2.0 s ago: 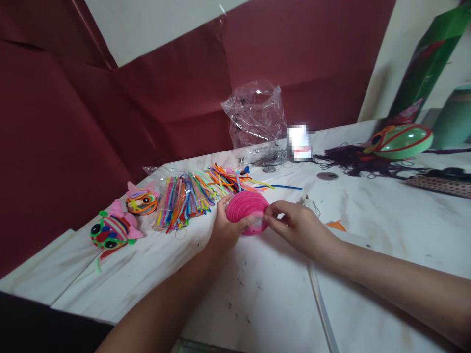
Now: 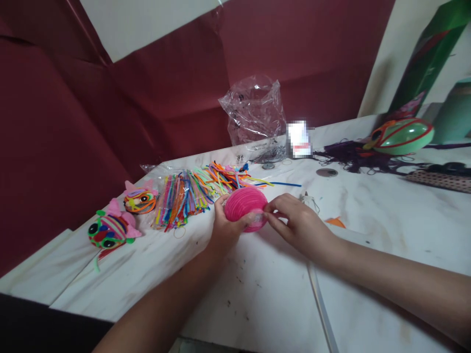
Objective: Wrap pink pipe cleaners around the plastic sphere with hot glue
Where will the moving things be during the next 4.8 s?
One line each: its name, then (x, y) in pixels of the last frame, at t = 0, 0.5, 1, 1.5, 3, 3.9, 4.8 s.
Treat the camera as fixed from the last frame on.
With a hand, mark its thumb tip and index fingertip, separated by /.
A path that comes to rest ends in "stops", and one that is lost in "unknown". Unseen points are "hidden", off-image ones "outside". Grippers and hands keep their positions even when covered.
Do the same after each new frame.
pink-wrapped plastic sphere: (247, 209) (248, 210) (248, 209) (249, 209) (248, 210) (249, 213) (235, 205)
pink pipe cleaner: (261, 212) (262, 212) (262, 211) (263, 211) (261, 209) (263, 214) (247, 183)
left hand: (254, 213)/(230, 196) (257, 215)/(231, 198) (252, 211)/(230, 199) (255, 214)/(231, 198) (254, 211)/(233, 197) (257, 214)/(236, 195) (232, 200)/(221, 192)

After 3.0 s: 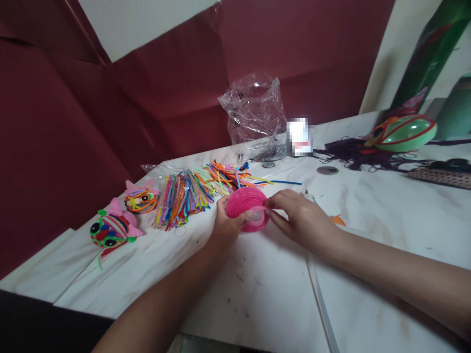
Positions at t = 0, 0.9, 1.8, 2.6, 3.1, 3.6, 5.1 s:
pink-wrapped plastic sphere: (247, 209) (249, 211) (234, 204) (234, 204) (237, 206) (240, 207) (241, 207)
white hot glue gun: (311, 201) (311, 201) hidden (311, 215) (313, 221) (304, 228) (303, 229)
pink pipe cleaner: (261, 208) (262, 213) (246, 182) (252, 185) (255, 186) (262, 188) (264, 188)
left hand: (253, 210)/(233, 196) (256, 212)/(235, 194) (231, 199)/(221, 191) (233, 202)/(220, 193) (237, 203)/(224, 195) (243, 204)/(227, 195) (245, 205)/(228, 196)

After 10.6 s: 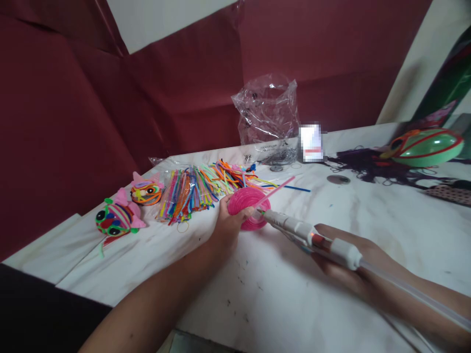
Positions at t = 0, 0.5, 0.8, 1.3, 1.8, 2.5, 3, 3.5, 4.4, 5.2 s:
white hot glue gun: (311, 237) (312, 237) (312, 237) (309, 240) (311, 235) (309, 240) (309, 241) (308, 232) (306, 219) (316, 212)
pink pipe cleaner: (274, 191) (275, 192) (274, 193) (269, 189) (270, 189) (272, 190) (275, 192) (269, 190) (264, 184) (268, 212)
right hand: (312, 249)/(324, 261) (312, 248)/(319, 259) (311, 249)/(324, 261) (312, 249)/(324, 261) (312, 251)/(317, 258) (310, 251)/(313, 256) (310, 249)/(323, 262) unknown

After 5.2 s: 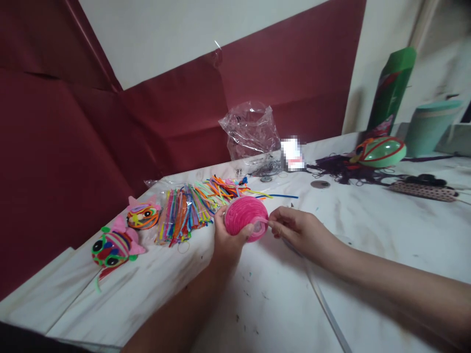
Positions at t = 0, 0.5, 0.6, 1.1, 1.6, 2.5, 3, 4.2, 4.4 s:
pink-wrapped plastic sphere: (246, 218) (249, 218) (250, 219) (250, 221) (255, 223) (252, 223) (254, 225) (257, 232) (255, 227)
pink pipe cleaner: (263, 222) (265, 226) (265, 227) (265, 227) (270, 225) (267, 228) (268, 230) (269, 232) (268, 219)
left hand: (252, 222)/(227, 206) (259, 226)/(230, 206) (260, 226)/(231, 205) (258, 227)/(234, 206) (253, 222)/(240, 209) (260, 228)/(238, 209) (265, 230)/(239, 210) (267, 235)/(245, 213) (258, 225)/(242, 212)
right hand: (270, 222)/(271, 229) (271, 225)/(270, 232) (270, 226)/(271, 233) (272, 227)/(272, 236) (273, 227)/(275, 236) (273, 228)/(273, 235) (274, 228)/(276, 237) (275, 230)/(274, 239) (282, 213)/(274, 213)

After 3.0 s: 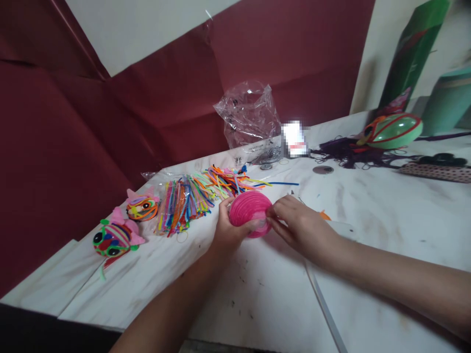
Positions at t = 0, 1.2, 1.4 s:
pink pipe cleaner: (263, 219) (264, 221) (264, 207)
right hand: (269, 217)/(271, 225) (270, 219)/(269, 228) (277, 202)/(269, 201)

